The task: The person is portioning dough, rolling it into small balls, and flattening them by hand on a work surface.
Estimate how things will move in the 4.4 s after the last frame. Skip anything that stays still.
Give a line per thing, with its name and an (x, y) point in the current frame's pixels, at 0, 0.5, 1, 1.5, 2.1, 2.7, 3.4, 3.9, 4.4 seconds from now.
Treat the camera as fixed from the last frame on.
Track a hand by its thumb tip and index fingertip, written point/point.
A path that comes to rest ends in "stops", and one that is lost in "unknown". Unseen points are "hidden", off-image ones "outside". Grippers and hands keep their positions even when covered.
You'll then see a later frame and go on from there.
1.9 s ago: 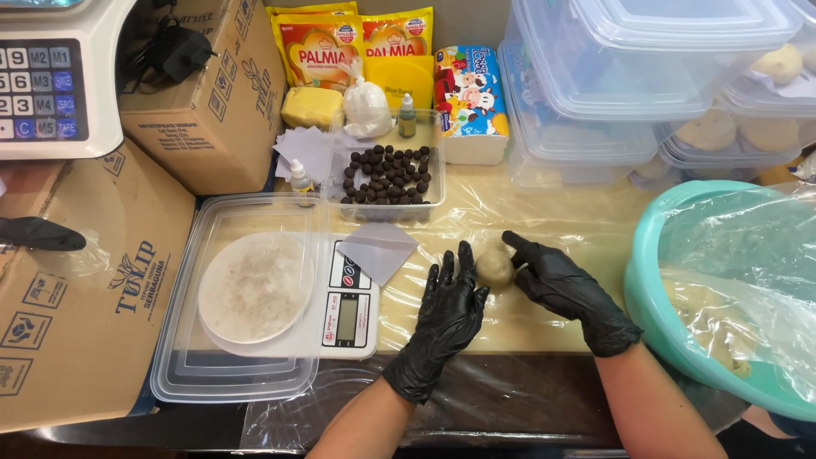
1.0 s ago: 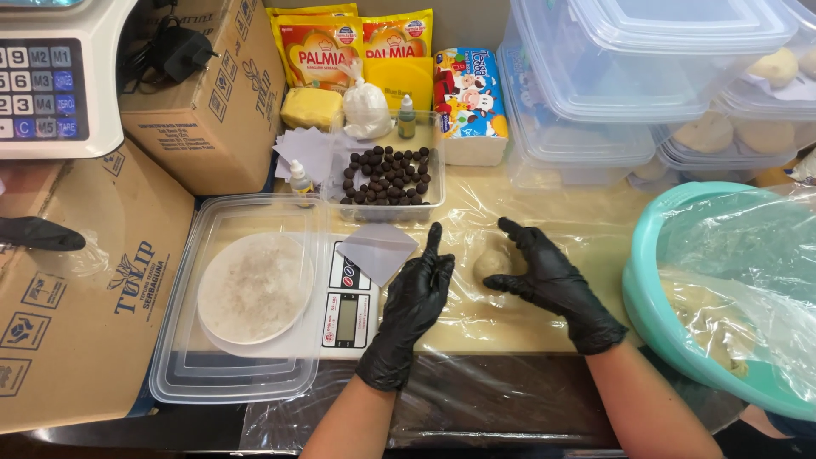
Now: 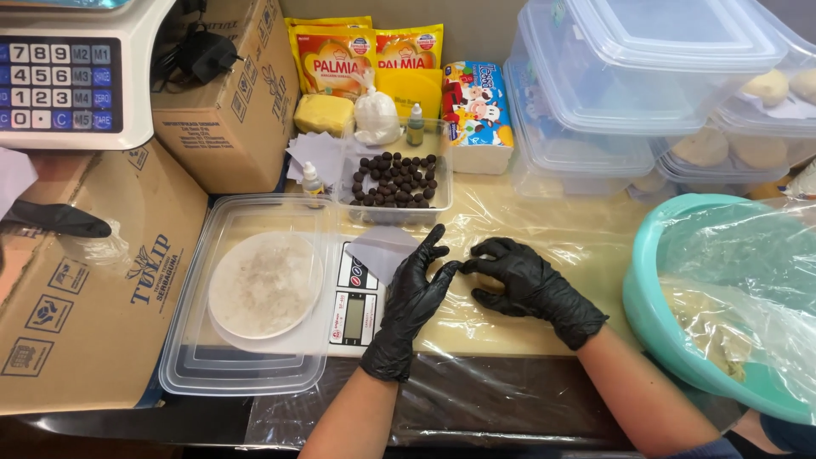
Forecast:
right hand: (469, 289)/(469, 278) (471, 290)/(470, 285) (471, 278)/(473, 264) (468, 273)/(479, 262) (471, 288)/(478, 258) (469, 285)/(469, 278) (471, 294)/(471, 285) (473, 286)/(472, 276) (472, 291)/(482, 248)

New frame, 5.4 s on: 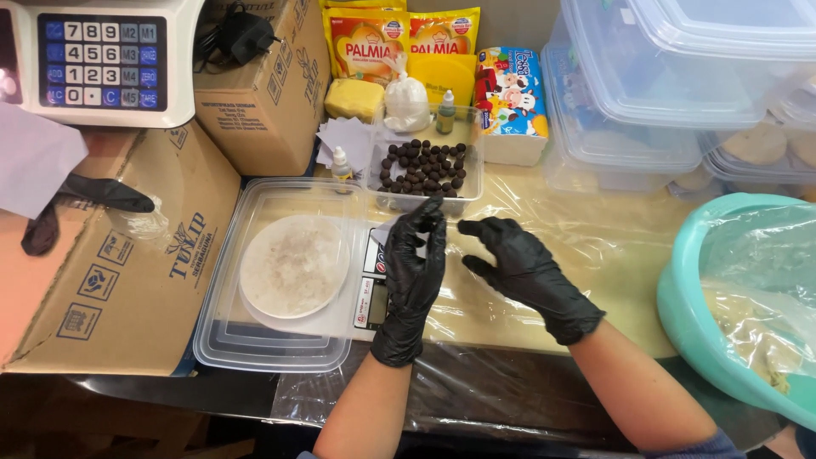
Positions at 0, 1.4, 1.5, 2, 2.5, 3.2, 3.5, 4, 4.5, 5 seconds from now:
white paper square: (381, 235) (449, 230) (454, 236) (456, 244) (456, 241) (457, 244) (458, 243) (459, 245) stops
left hand: (445, 222)/(441, 203) (438, 221)/(400, 216) (441, 234)/(426, 221) (451, 225)/(462, 227) (454, 211)/(455, 220) stops
right hand: (465, 266)/(460, 229) (486, 232)/(475, 214) (495, 237)/(483, 215) (505, 254)/(494, 227) (497, 272)/(492, 256) (494, 270)/(493, 262) (493, 270)/(493, 252) (493, 272)/(496, 251) (490, 268)/(492, 258) (491, 272)/(495, 267)

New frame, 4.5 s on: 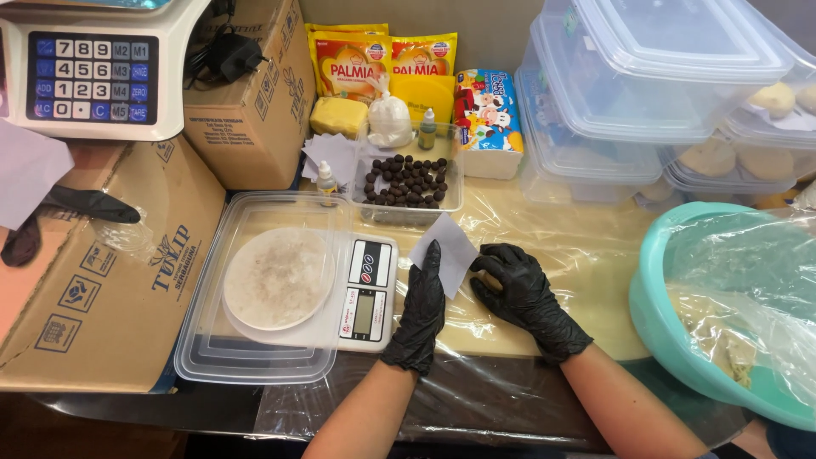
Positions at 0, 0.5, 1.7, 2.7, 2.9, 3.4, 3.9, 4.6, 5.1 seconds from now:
right hand: (474, 278)/(475, 268) (475, 282)/(479, 277) (472, 281)/(476, 260) (477, 277)/(478, 268) (474, 283)/(476, 255) (480, 289)/(494, 243) (475, 276)/(476, 261) (477, 279)/(477, 273) (475, 282)/(476, 263)

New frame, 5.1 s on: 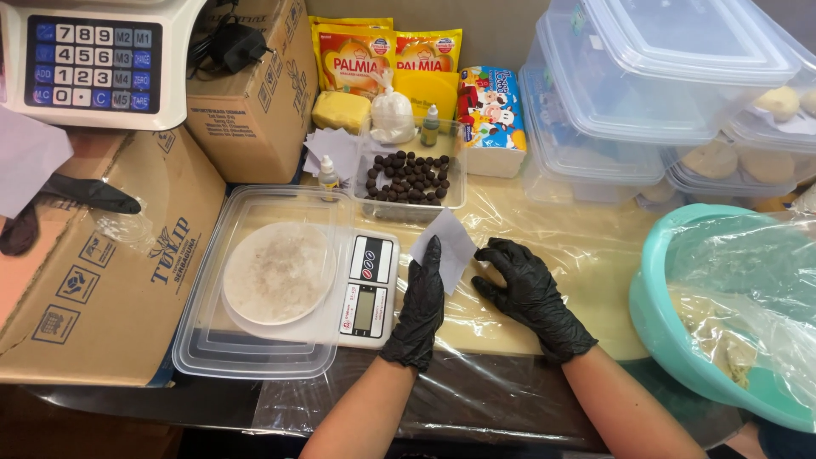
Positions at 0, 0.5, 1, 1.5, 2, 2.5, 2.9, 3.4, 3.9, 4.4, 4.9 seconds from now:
left hand: (442, 222)/(440, 236) (442, 228)/(443, 239) (437, 232)/(438, 236) (446, 223)/(438, 238) (441, 224)/(436, 240) (442, 224)/(439, 235) (449, 223)/(446, 228) (445, 228)/(438, 234) (447, 224)/(441, 231) (453, 217)/(445, 226) (451, 216)/(449, 221)
right hand: (477, 279)/(478, 260) (493, 294)/(510, 237) (481, 291)/(496, 240) (481, 275)/(484, 267) (482, 278)/(481, 270) (483, 284)/(481, 263) (514, 258)/(518, 237) (485, 283)/(494, 245) (480, 280)/(498, 250) (483, 277)/(497, 251) (486, 297)/(490, 263)

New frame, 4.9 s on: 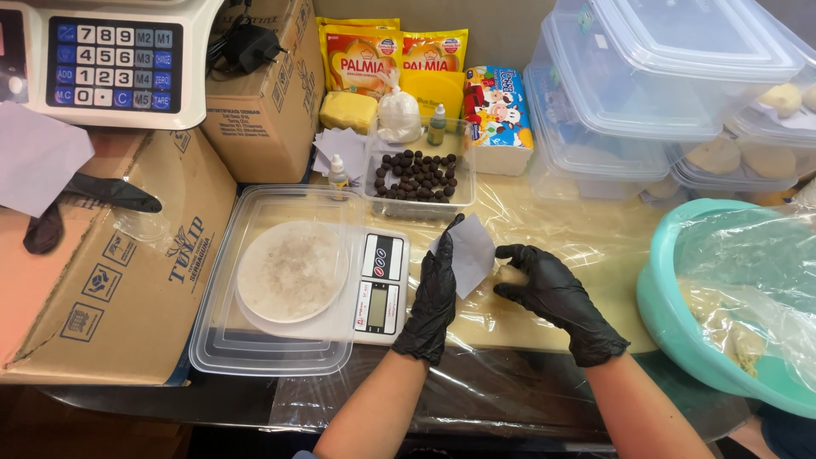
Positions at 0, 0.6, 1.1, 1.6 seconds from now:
small dough ball: (511, 277) (542, 274) (474, 260) (484, 252)
left hand: (461, 214)/(457, 219) (453, 218)/(453, 223) (442, 227)/(473, 236) (447, 230)/(471, 227)
right hand: (495, 294)/(498, 261) (532, 273)/(530, 243) (463, 267)/(461, 231) (479, 251)/(472, 224)

